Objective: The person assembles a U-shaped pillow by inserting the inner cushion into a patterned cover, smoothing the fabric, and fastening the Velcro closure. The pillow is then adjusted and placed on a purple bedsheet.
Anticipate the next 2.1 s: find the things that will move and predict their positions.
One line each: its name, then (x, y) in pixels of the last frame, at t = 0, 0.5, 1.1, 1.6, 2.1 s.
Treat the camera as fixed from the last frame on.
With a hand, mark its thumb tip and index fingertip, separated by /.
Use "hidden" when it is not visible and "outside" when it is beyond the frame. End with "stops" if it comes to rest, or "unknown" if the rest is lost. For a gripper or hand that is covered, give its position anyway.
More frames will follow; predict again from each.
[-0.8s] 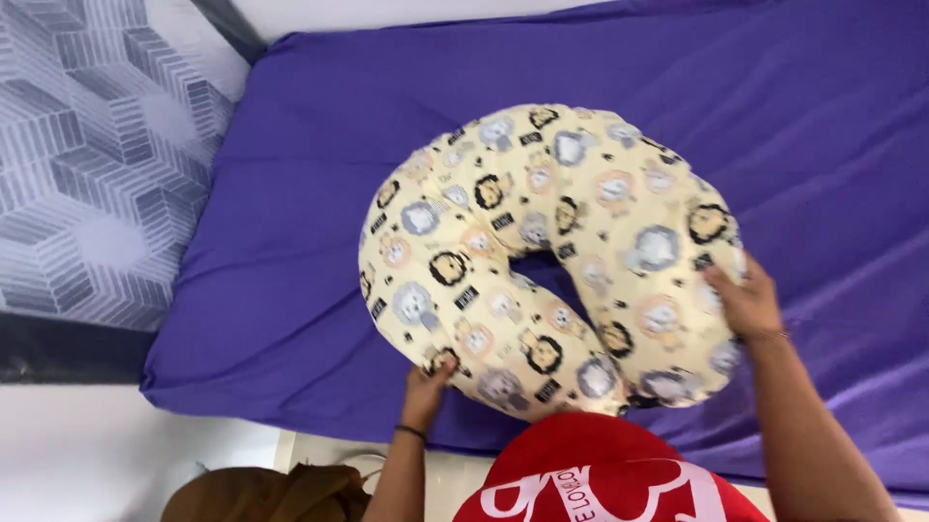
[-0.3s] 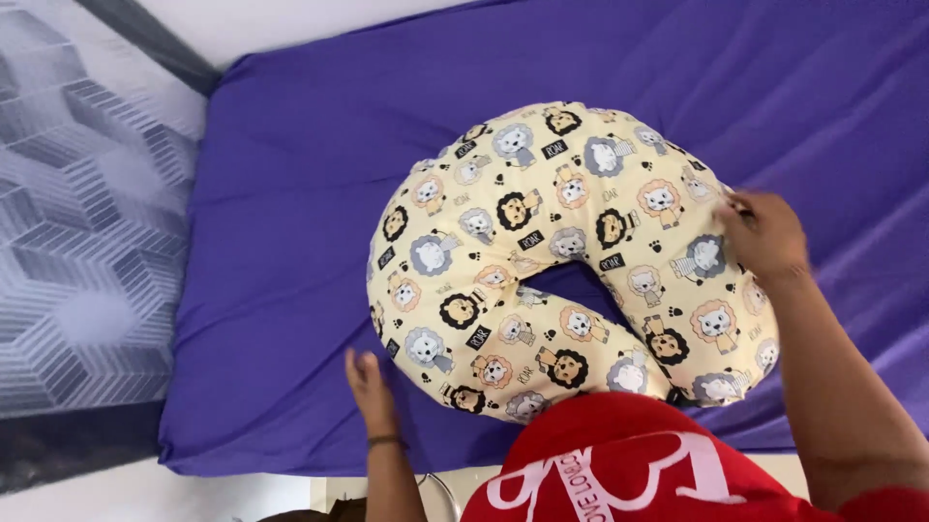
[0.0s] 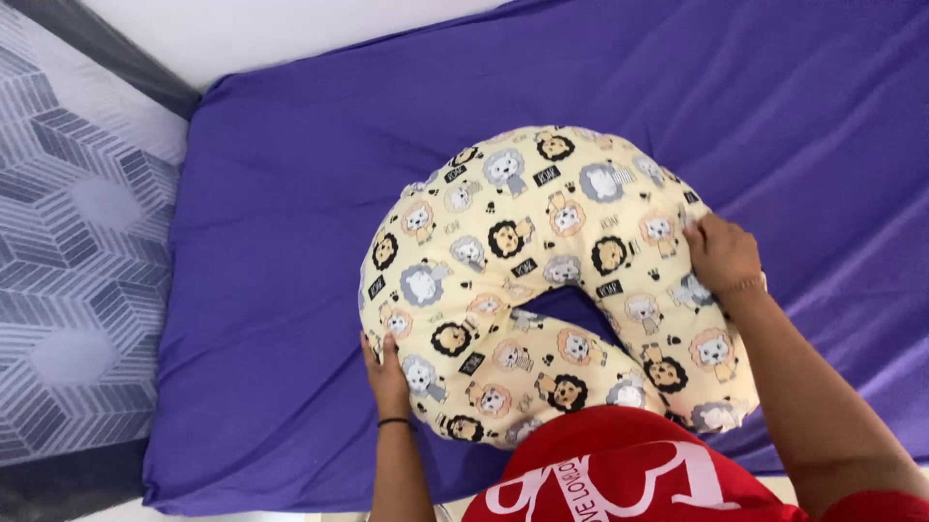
left hand: (387, 336)/(362, 330) (372, 333)/(383, 331) (352, 283)/(349, 289) (379, 242)/(382, 247) (435, 280)/(401, 258)
right hand: (689, 223)/(699, 243) (623, 143)/(633, 137) (595, 147)/(600, 134) (534, 143)/(544, 145) (559, 188)/(564, 159)

